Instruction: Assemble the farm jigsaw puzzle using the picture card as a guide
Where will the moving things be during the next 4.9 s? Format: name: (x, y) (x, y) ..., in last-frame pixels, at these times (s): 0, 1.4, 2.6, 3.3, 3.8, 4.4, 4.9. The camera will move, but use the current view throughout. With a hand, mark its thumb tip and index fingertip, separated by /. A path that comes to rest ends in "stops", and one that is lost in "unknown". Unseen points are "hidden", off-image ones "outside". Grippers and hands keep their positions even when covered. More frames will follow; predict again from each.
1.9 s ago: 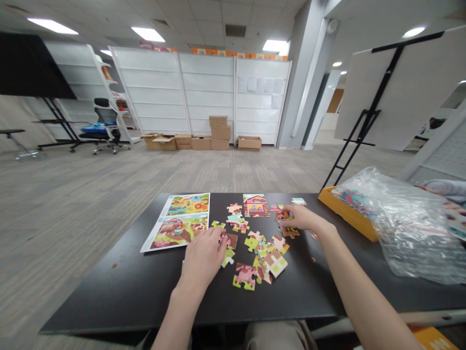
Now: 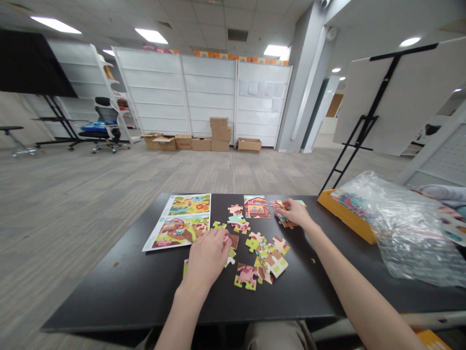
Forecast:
left hand: (225, 238)/(227, 238) (228, 229)/(230, 230) (226, 231)/(228, 232) (227, 232)/(229, 232) (227, 232)/(229, 232) (237, 231)/(240, 230) (236, 233)/(238, 232)
right hand: (277, 210)/(282, 206) (280, 198)/(284, 197) (272, 205)/(276, 204) (267, 206)/(270, 204) (268, 204)/(268, 203) (284, 223)/(281, 216) (288, 229)/(290, 220)

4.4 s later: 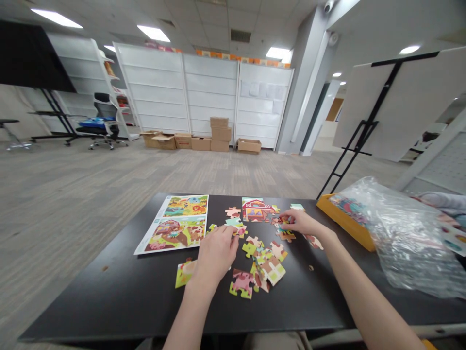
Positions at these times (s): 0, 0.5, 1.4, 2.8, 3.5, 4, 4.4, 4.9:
brown barn base puzzle piece: (281, 221) (283, 226) (283, 221) (269, 216) stops
green and orange puzzle piece: hidden hidden (286, 229) hidden (279, 230) (278, 228) (276, 226) (276, 218)
left hand: (233, 235)/(236, 234) (232, 237)/(234, 236) (227, 239)/(229, 239) (231, 241)/(232, 241) stops
right hand: (282, 227)/(279, 219) (286, 233)/(288, 224) (283, 216)/(287, 217) (274, 213)/(276, 213) (280, 230)/(280, 229) (278, 234)/(273, 230) (277, 235)/(272, 227) (271, 220)/(270, 216)

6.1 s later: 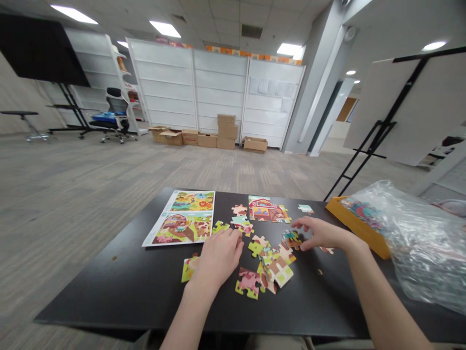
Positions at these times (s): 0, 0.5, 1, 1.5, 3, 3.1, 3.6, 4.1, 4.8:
teal and brown puzzle piece: (292, 235) (289, 227) (285, 224) stops
pale blue and green puzzle piece: (240, 221) (240, 221) (240, 221) (240, 221) (243, 227) (244, 226) (271, 214) (277, 196) (276, 200)
left hand: (237, 241)/(239, 244) (239, 241)/(240, 243) (236, 240)/(237, 241) (229, 237)/(231, 237) (241, 233)/(237, 228) (243, 232)/(239, 224) (255, 230)/(257, 219) (249, 227)/(252, 221) (250, 230)/(252, 231)
right hand: (301, 245)/(291, 229) (293, 238)/(291, 228) (289, 233)/(286, 224) (288, 232)/(281, 224) (288, 228)/(285, 225) (287, 224)/(285, 222) (274, 211)/(277, 207) (277, 194)/(279, 192) (275, 201)/(276, 198)

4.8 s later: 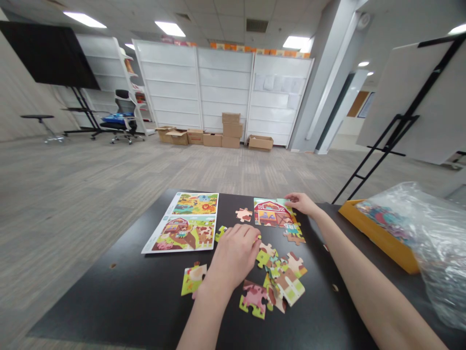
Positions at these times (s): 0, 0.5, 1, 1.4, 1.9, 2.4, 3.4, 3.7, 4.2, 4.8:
brown corner puzzle piece with pig: (240, 252) (240, 252) (240, 252) (240, 252) (239, 252) (238, 252) (242, 236) (239, 229) (243, 232) (254, 251)
pink and green pig puzzle piece: (253, 298) (253, 298) (253, 298) (253, 298) (253, 298) (253, 298) (253, 298) (253, 298) (254, 304) (298, 293)
bunch of loose puzzle pieces: (282, 276) (282, 276) (282, 276) (282, 276) (282, 276) (282, 276) (282, 276) (282, 276) (279, 282) (316, 279)
left hand: (256, 239)/(259, 240) (254, 239)/(255, 239) (214, 235)/(219, 234) (226, 241)/(224, 241) (248, 238)/(245, 232) (242, 254)/(226, 249) (244, 246)/(242, 229) (241, 239)/(236, 225) (244, 240)/(240, 226) (255, 263)/(253, 248)
right hand: (284, 204)/(284, 201) (286, 201)/(285, 201) (289, 197)/(287, 197) (297, 214)/(294, 216) (287, 221)/(283, 223) (284, 224)/(278, 224) (288, 286)/(271, 252) (300, 305)/(270, 251) (261, 321)/(249, 261) (297, 307)/(283, 268)

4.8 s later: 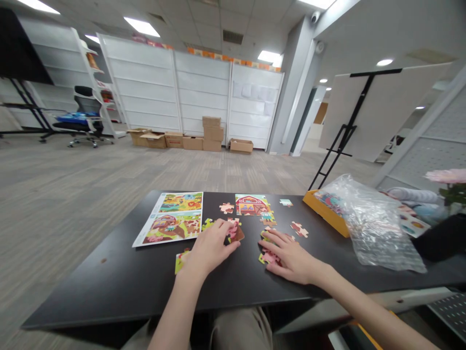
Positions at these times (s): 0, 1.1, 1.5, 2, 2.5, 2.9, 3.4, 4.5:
brown corner puzzle piece with pig: (235, 232) (253, 250) (248, 248) (249, 250) (248, 254) stops
green puzzle piece with white patch: (218, 251) (218, 251) (218, 251) (217, 247) (232, 240) (241, 228) (247, 220) (266, 242)
pink and green pig puzzle piece: (269, 258) hidden hidden hidden (305, 243) stops
bunch of loose puzzle pieces: (280, 245) (316, 236) stops
left hand: (236, 241)/(234, 230) (255, 254)/(255, 252) (216, 243)/(219, 238) (219, 255)/(216, 243) (226, 241)/(231, 232) (239, 237)/(240, 219) (242, 228)/(237, 215) (253, 267)/(254, 250)
right hand: (268, 268)/(258, 244) (261, 222)/(257, 216) (249, 219)/(247, 219) (247, 246)/(252, 242) (240, 249)/(235, 236) (244, 228)/(243, 221) (246, 226)/(248, 214) (263, 238)/(265, 235)

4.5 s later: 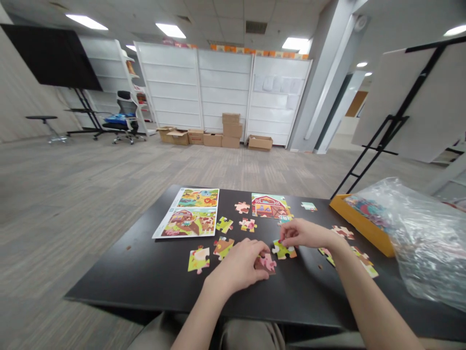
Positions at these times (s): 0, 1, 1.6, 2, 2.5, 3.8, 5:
green puzzle piece with white patch: (284, 250) (225, 246) (229, 266) (231, 275) (236, 282) stops
pink and green pig puzzle piece: (332, 257) (332, 257) (332, 257) (332, 257) (332, 257) (332, 257) (323, 247)
pink and yellow puzzle piece: (248, 225) (252, 233) (260, 236) stops
left hand: (268, 277)/(270, 258) (222, 237)/(226, 230) (228, 262)/(227, 254) (229, 269)/(226, 264) (226, 248)/(220, 241) (219, 253)/(224, 240) (264, 269)/(264, 257)
right hand: (282, 245)/(283, 242) (256, 240)/(257, 238) (258, 240)/(260, 231) (255, 236)/(259, 233) (283, 217)/(281, 217) (344, 253)/(342, 253) (321, 252)/(318, 243)

